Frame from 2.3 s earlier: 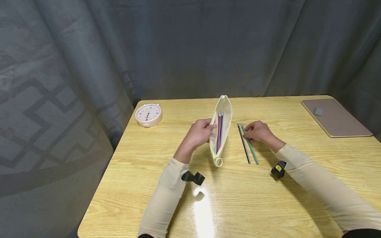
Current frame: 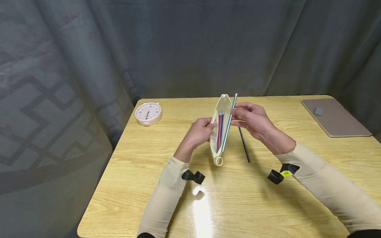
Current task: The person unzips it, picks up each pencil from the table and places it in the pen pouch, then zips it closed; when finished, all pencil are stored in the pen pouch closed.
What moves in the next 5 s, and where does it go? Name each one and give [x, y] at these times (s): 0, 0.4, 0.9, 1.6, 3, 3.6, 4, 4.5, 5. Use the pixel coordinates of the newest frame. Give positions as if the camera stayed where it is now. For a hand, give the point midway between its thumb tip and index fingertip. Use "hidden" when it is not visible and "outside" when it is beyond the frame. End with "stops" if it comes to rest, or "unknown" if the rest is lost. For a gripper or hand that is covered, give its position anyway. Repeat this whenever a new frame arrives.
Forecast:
teal pencil: [229, 123] [225, 123] [224, 123] [221, 130] stops
dark blue pencil: [244, 142] [244, 142] [244, 142] [244, 142] [243, 142] [246, 142] [244, 140] [238, 131] [236, 119]
right hand: [235, 109] [232, 108] [230, 108] [242, 115] [244, 135] [246, 134] [244, 130] [240, 119] [238, 107]

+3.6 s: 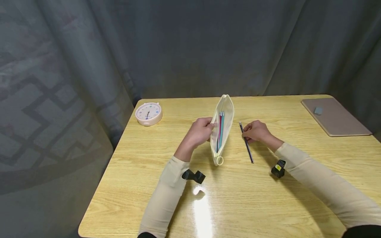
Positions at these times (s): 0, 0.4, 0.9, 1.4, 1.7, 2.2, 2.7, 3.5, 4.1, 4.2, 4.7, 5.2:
cream zippered pen pouch: [222, 129] [221, 128] [222, 128] [222, 129] [221, 129] [222, 128] [221, 129] [222, 128] [222, 127] [222, 128] [225, 133] [229, 123]
dark blue pencil: [246, 142] [245, 140] [239, 131] [238, 120] [232, 119] [226, 118] [224, 119] [220, 131] [221, 130] [220, 131] hidden hidden
left hand: [221, 123] [219, 123] [221, 123] [221, 123] [221, 123] [221, 123] [220, 123] [220, 123] [220, 122] [220, 123] [224, 122] [230, 126]
right hand: [246, 134] [245, 130] [240, 119] [239, 107] [234, 107] [231, 105] [230, 107] [226, 149] [222, 155] [223, 153] [225, 136] [229, 119]

